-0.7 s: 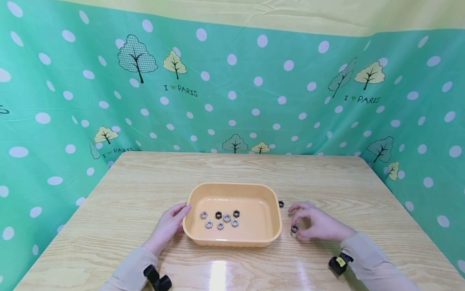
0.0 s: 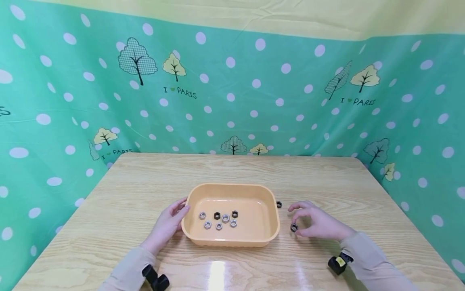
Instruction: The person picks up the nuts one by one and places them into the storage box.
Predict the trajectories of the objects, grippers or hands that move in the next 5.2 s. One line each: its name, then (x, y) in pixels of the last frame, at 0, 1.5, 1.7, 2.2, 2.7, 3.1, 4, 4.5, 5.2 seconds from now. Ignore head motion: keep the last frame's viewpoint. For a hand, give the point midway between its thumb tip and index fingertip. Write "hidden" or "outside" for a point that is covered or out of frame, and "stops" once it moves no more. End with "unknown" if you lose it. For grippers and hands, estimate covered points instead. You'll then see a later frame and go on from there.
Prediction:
black hex nut: (294, 228) (292, 222) (291, 218) (288, 212) (284, 207) (277, 202) (256, 190) (245, 186) (234, 184)
right hand: (293, 233) (291, 227) (290, 223) (288, 217) (283, 211) (276, 206) (254, 193) (243, 190) (231, 187)

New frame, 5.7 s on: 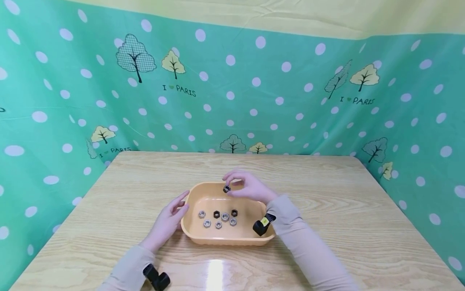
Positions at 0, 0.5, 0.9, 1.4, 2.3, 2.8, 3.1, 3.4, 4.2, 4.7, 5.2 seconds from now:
black hex nut: (227, 189) (222, 205) (223, 215) (225, 223) (226, 228) stops
right hand: (223, 193) (220, 209) (220, 219) (223, 226) (225, 230) (225, 231) (225, 232) (224, 232) (219, 221) (219, 217) (218, 208)

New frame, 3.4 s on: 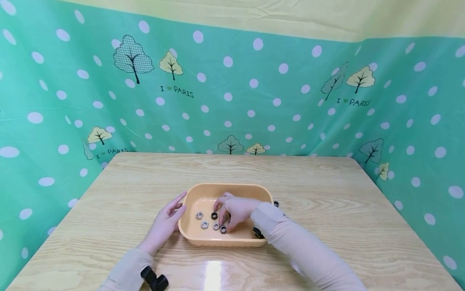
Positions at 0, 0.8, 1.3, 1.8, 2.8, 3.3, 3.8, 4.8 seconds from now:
right hand: (221, 233) (216, 222) (216, 218) (216, 209) (241, 189) (259, 192) (267, 195) (273, 204)

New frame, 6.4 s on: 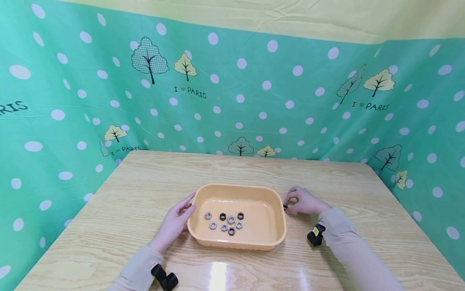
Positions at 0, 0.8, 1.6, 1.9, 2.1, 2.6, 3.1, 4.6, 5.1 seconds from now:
black hex nut: (286, 207) (285, 205) (286, 204) (287, 201) (288, 201) (287, 197) (286, 195) (276, 187) (265, 184)
right hand: (284, 211) (286, 210) (285, 207) (287, 205) (287, 204) (288, 200) (286, 198) (276, 189) (265, 187)

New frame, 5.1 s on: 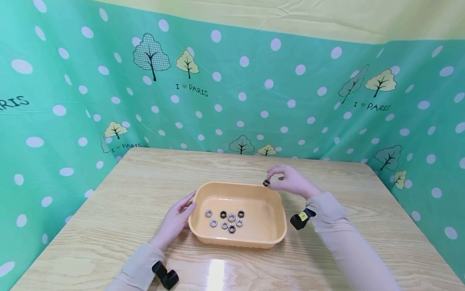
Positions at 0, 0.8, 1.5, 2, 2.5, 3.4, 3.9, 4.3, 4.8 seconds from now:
black hex nut: (266, 183) (249, 183) (237, 188) (228, 192) (216, 205) stops
right hand: (266, 185) (248, 186) (236, 191) (227, 195) (215, 207) (215, 212) stops

